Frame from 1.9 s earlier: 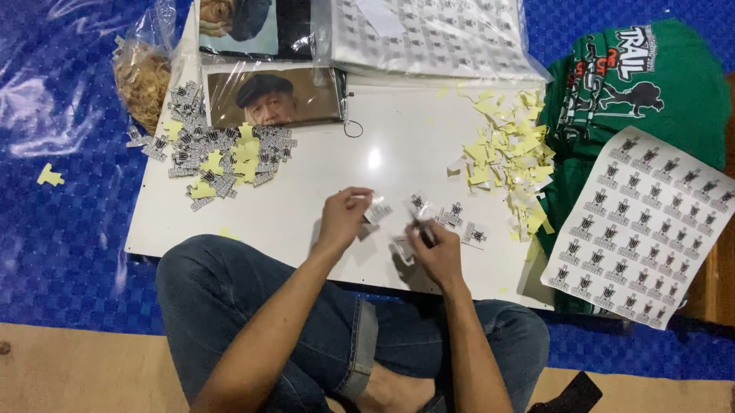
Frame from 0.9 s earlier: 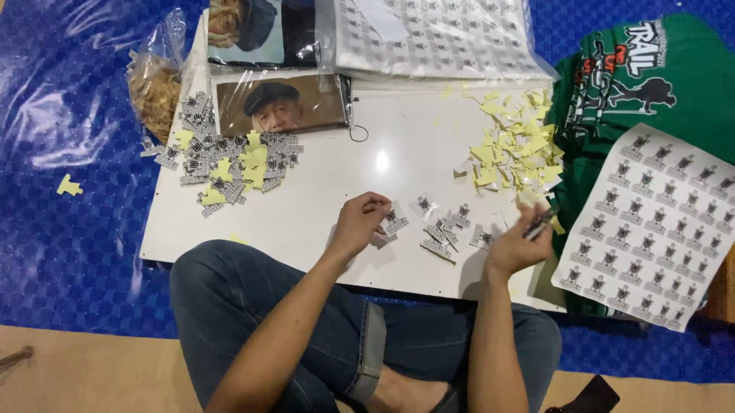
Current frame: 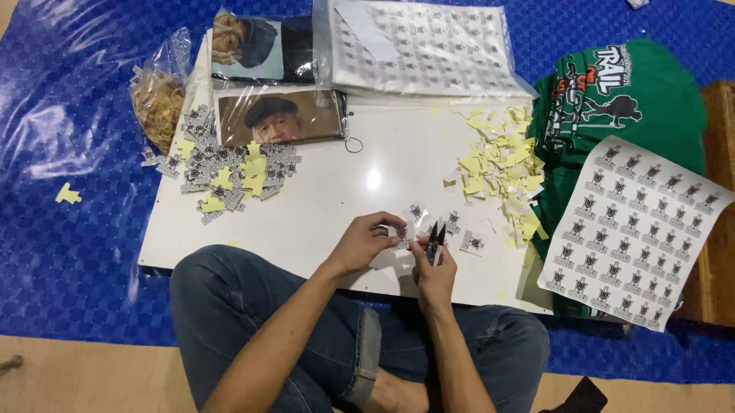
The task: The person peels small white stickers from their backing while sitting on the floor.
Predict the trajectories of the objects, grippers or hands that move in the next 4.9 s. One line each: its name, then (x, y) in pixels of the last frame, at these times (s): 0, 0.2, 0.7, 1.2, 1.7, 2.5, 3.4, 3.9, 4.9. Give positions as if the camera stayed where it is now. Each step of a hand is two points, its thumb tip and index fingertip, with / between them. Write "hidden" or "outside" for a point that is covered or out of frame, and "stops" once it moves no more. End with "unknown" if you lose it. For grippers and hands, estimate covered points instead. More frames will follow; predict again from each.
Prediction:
black thread snips: (435, 241) (433, 242) (437, 241) (435, 242) (433, 241) (404, 249) stops
small white printed sticker: (403, 234) (401, 232) (406, 235) (400, 235) (391, 231) (384, 225) stops
left hand: (398, 242)/(405, 223) (397, 233)/(403, 220) (395, 242)/(402, 220) (393, 242)/(394, 217) (389, 242)/(389, 231) stops
right hand: (411, 245)/(418, 243) (409, 243)/(416, 244) (414, 241)/(422, 241) (409, 244)/(419, 245) (444, 235)/(421, 238) (414, 240)/(396, 246) (411, 241)/(396, 247) stops

